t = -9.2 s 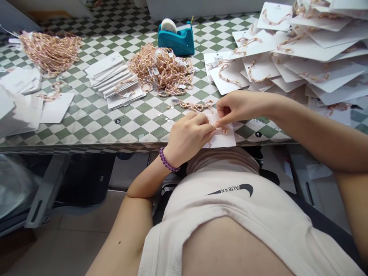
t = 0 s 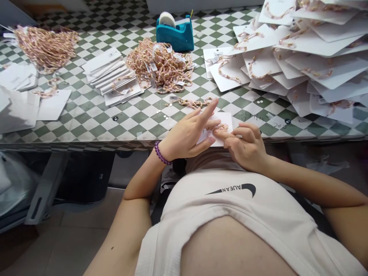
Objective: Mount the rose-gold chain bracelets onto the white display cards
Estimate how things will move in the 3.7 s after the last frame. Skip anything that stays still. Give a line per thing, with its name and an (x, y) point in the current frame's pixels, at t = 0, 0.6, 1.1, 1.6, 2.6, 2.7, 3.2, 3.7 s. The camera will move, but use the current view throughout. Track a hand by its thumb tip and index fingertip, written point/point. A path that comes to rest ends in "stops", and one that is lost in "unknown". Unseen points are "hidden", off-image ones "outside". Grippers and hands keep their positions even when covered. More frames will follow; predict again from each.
white display card with rose-gold chain attached: (216, 130) (211, 129) (213, 131) (218, 130) (208, 131) (206, 131) (206, 133) (204, 135)
left hand: (216, 141)/(225, 100) (189, 111)/(181, 123) (201, 136)/(206, 103) (214, 136)/(225, 111) (158, 102)/(156, 120) (154, 96)/(158, 118) (216, 116)/(210, 108) (214, 122)/(198, 126)
right hand: (225, 137)/(224, 146) (223, 141)/(225, 145) (220, 152)/(224, 148) (221, 140)/(221, 143) (217, 146)/(216, 148) (216, 146)/(214, 148) stops

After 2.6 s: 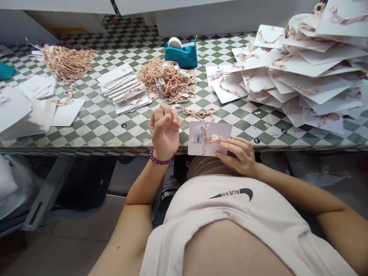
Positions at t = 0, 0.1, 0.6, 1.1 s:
left hand: (168, 113)/(163, 128) (165, 108)/(165, 126) (218, 125)/(212, 118) (216, 131)/(200, 133)

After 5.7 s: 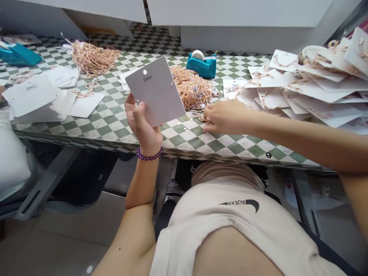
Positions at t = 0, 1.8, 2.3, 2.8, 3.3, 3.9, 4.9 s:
white display card with logo: (156, 93) (234, 118) (234, 100) (239, 106) (254, 116) (266, 122) (266, 123)
rose-gold chain bracelet: (201, 117) hidden (239, 68) (232, 88) (244, 117) (248, 124) (247, 124)
left hand: (141, 101)/(137, 90) (222, 113)/(222, 98) (209, 67)/(226, 73) (237, 91)/(231, 93) (253, 97)/(253, 73) (254, 106)/(247, 76) (252, 113)/(250, 91)

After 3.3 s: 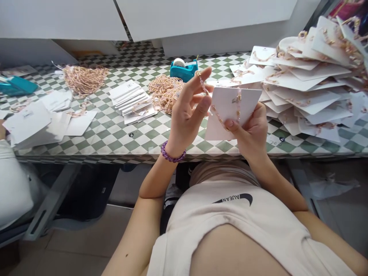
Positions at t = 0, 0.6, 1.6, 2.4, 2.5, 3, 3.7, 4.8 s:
white display card with logo: (232, 113) (242, 118) (242, 119) (250, 122) (250, 123) (251, 121) (243, 123) (236, 135)
rose-gold chain bracelet: (220, 117) (225, 122) (225, 122) (223, 126) (224, 127) (229, 133) (217, 124) (212, 111)
left hand: (217, 98)/(218, 75) (223, 105)/(216, 78) (223, 112)/(223, 91) (221, 117)/(222, 87) (221, 116)/(223, 87) (229, 114)/(232, 115) (216, 115)/(221, 87) (234, 123)/(230, 112)
right hand: (224, 123)/(240, 104) (234, 130)/(253, 115) (235, 129)/(253, 114) (237, 136)/(261, 122) (237, 136)/(261, 121) (240, 136)/(260, 121) (235, 134)/(255, 120) (239, 127)/(225, 125)

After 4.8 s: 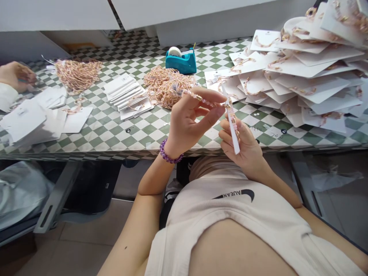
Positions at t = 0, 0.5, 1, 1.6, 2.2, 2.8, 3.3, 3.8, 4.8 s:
white display card with logo: (233, 127) (231, 125) (226, 117) (226, 119) (226, 151) (211, 132) (224, 118) (247, 111) (241, 126)
rose-gold chain bracelet: (207, 102) (205, 100) (199, 98) (201, 101) (175, 113) (200, 143) (223, 132) (235, 114) (237, 128)
left hand: (229, 114)/(226, 103) (223, 106)/(219, 103) (194, 87)/(201, 101) (184, 88)/(196, 104) (156, 71)/(172, 66) (231, 100)/(227, 106) (205, 86)/(217, 124) (213, 126)/(211, 128) (221, 129)/(212, 134)
right hand: (236, 118)/(222, 118) (234, 116)/(219, 123) (233, 118)/(225, 125) (231, 119)/(226, 129) (221, 143)/(221, 133) (218, 121)/(223, 127) (236, 99)/(230, 106) (257, 101)/(256, 103) (253, 113)/(251, 110)

